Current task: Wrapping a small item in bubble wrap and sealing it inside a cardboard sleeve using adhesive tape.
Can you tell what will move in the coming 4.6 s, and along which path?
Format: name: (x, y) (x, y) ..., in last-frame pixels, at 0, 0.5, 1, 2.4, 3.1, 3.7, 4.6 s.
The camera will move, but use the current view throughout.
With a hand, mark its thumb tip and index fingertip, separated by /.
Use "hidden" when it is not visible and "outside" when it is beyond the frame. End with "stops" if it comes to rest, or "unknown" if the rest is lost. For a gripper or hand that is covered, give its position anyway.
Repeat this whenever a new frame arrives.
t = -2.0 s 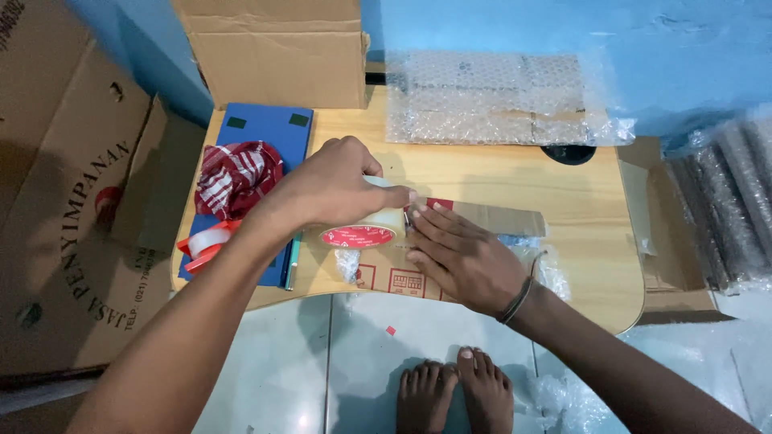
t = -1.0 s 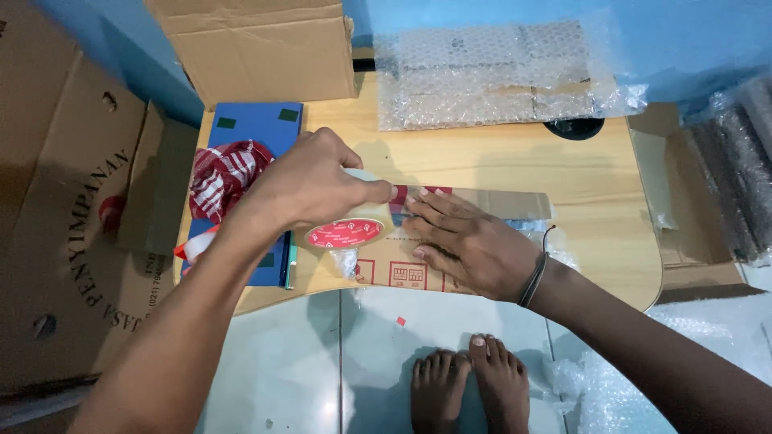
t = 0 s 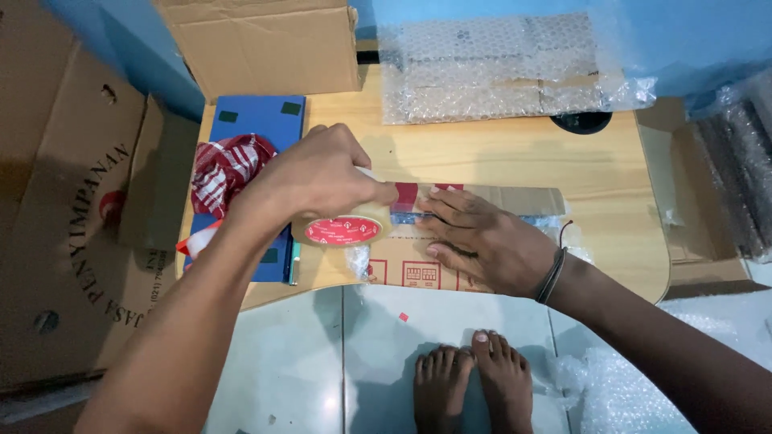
cardboard sleeve with bubble-wrapped item: (461, 237) (452, 234) (456, 236) (490, 239) stops
left hand: (379, 195)/(358, 205) (375, 196)/(358, 196) (371, 188)/(358, 191) (391, 207)/(347, 219) (392, 197)/(353, 212) (394, 199)/(353, 209) (387, 201)/(343, 211)
right hand: (431, 254)/(420, 226) (392, 218)/(385, 189) (394, 223)/(385, 185) (418, 202)/(411, 190) (418, 192)/(411, 186) (402, 217)/(404, 171) (401, 237)/(415, 220)

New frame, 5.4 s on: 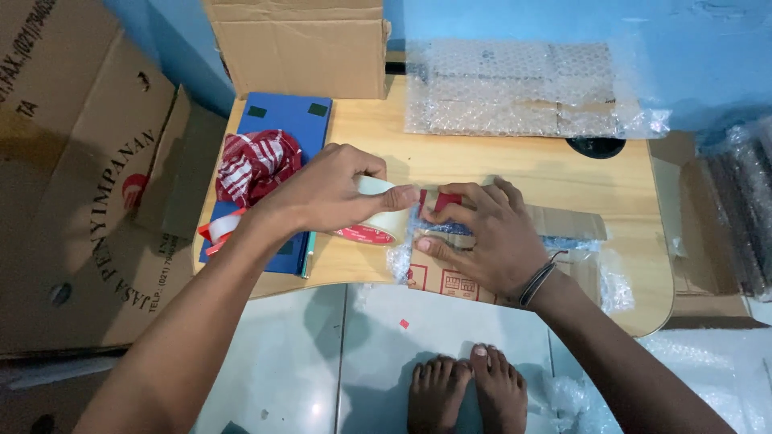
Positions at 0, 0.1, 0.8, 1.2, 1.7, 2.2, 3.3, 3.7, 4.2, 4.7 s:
teal utility knife: (311, 246) (311, 246) (311, 246) (306, 261) (274, 312) (450, 293) (467, 194) (459, 190) (464, 200) (460, 205)
cardboard sleeve with bubble-wrapped item: (505, 252) (505, 251) (505, 254) (505, 255) (501, 255) (512, 260) stops
left hand: (410, 188)/(371, 208) (410, 185)/(380, 194) (312, 272)/(287, 264) (279, 319)/(297, 288) (242, 373)/(252, 319) (400, 344)/(426, 310) (464, 209)/(459, 178) (452, 204)/(450, 172) (465, 217)/(457, 182) (452, 221)/(454, 184)
right hand: (421, 242)/(435, 225) (420, 242)/(434, 223) (429, 237)/(436, 228) (425, 239)/(435, 229) (438, 247)/(429, 224) (429, 259)/(431, 225) (441, 263)/(441, 227) (445, 259)/(441, 229) (446, 262)/(444, 227) (446, 261)/(450, 234)

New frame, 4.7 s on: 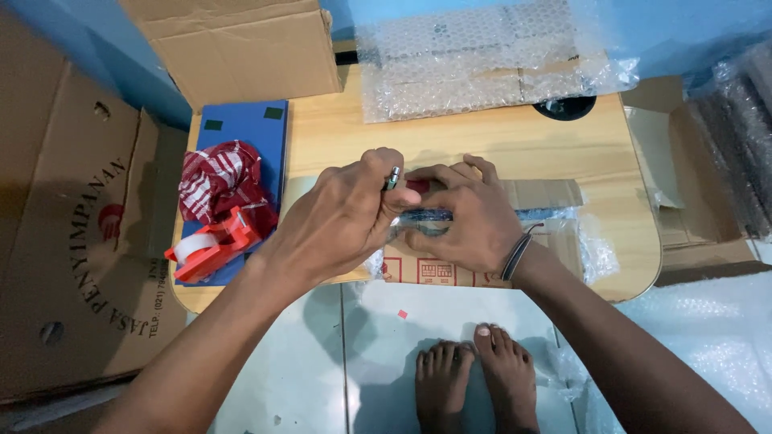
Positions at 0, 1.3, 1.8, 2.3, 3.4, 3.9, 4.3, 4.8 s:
teal utility knife: (392, 181) (395, 206) (398, 204) (357, 196) (226, 146) (206, 169) (201, 193) (321, 283)
cardboard sleeve with bubble-wrapped item: (480, 234) (484, 232) (482, 232) (485, 231) (473, 221) (467, 222) (482, 224) (498, 204)
left hand: (401, 199)/(391, 161) (416, 227)/(404, 186) (417, 223)/(401, 191) (372, 212)/(366, 191) (146, 121)/(169, 123) (104, 147)/(140, 142) (111, 166)/(135, 169) (313, 305)/(301, 302)
right hand: (413, 240)/(416, 212) (410, 239)/(414, 216) (414, 243)/(418, 212) (410, 241)/(409, 215) (387, 221)/(399, 195) (368, 209)/(391, 193) (415, 188)/(416, 168) (504, 122)/(486, 111)

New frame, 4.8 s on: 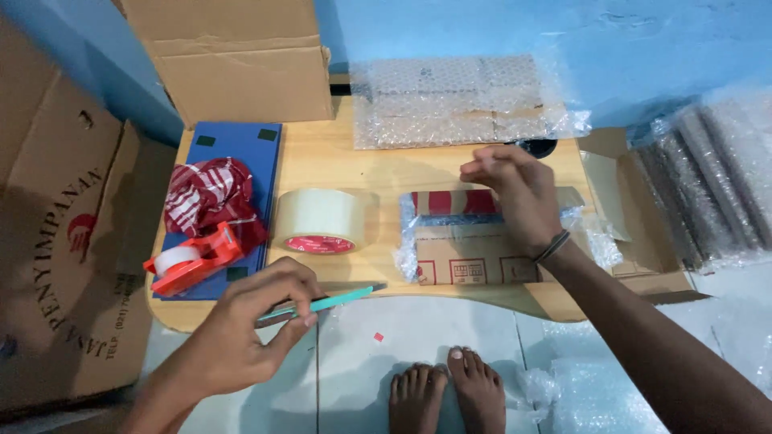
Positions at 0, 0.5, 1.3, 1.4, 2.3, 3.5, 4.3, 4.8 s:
teal utility knife: (320, 305) (336, 281) (341, 277) stops
cardboard sleeve with bubble-wrapped item: (485, 237) (495, 241) (504, 238) (496, 238) (497, 244) stops
left hand: (310, 327)/(301, 323) (310, 299)/(318, 288) (540, 319)/(529, 247) (535, 320)/(520, 245) (478, 313)/(499, 233) (484, 309)/(483, 220) (478, 309)/(475, 223) (452, 293)/(471, 228)
right hand: (492, 165)/(477, 155) (545, 245)/(546, 187) (514, 273)/(526, 211) (517, 279)/(526, 221) (507, 289)/(527, 233) (498, 296)/(523, 228) (498, 296)/(523, 225) (498, 297)/(526, 215)

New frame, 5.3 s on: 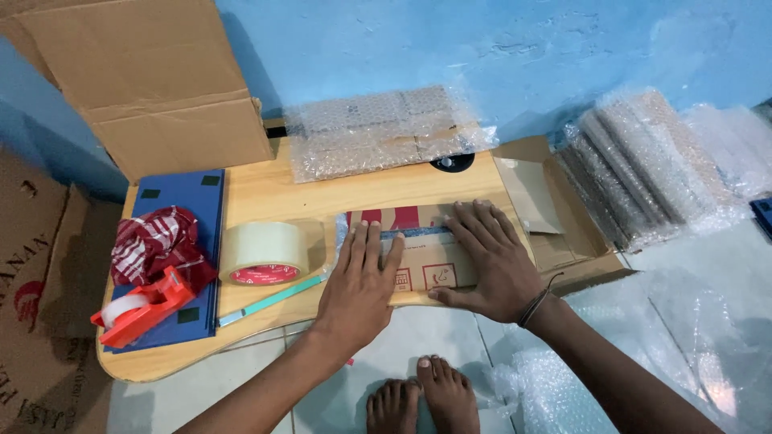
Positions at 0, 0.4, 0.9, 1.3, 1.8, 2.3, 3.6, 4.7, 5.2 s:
cardboard sleeve with bubble-wrapped item: (422, 248) (424, 250) (421, 248) (423, 244) (418, 246) (418, 245) (425, 243) (461, 227) (483, 227)
left hand: (387, 295)/(396, 239) (379, 309)/(382, 237) (427, 337)/(417, 250) (406, 322)/(379, 232) (406, 320)/(389, 234) (361, 327)/(314, 281) (378, 321)/(354, 279) (445, 287)/(453, 171) (460, 300)/(442, 172)
right hand: (432, 297)/(445, 218) (458, 265)/(463, 210) (433, 292)/(435, 235) (468, 269)/(474, 218) (441, 256)/(433, 210) (484, 250)/(490, 206) (527, 269)/(545, 262) (538, 252)/(545, 241) (574, 239)/(572, 211)

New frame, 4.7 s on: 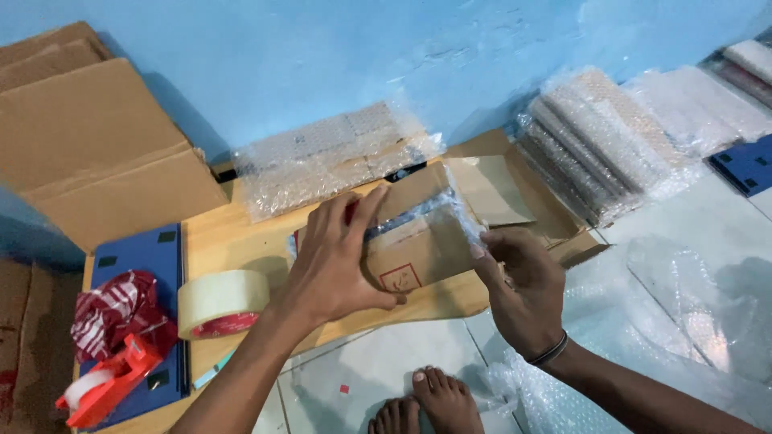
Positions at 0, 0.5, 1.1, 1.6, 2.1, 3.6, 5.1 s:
cardboard sleeve with bubble-wrapped item: (396, 239) (409, 237) (399, 243) (407, 227) (410, 217) (382, 270) (382, 270)
left hand: (395, 300)/(382, 185) (408, 312)/(364, 189) (403, 311)/(358, 196) (419, 308)/(349, 188) (414, 289)/(374, 182) (529, 428)/(536, 407) (550, 370)/(552, 371)
right hand: (476, 251)/(481, 238) (499, 235)/(497, 206) (473, 251)/(471, 244) (477, 260)/(483, 206) (463, 247)/(459, 249) (632, 282)/(631, 278) (632, 394)/(633, 384)

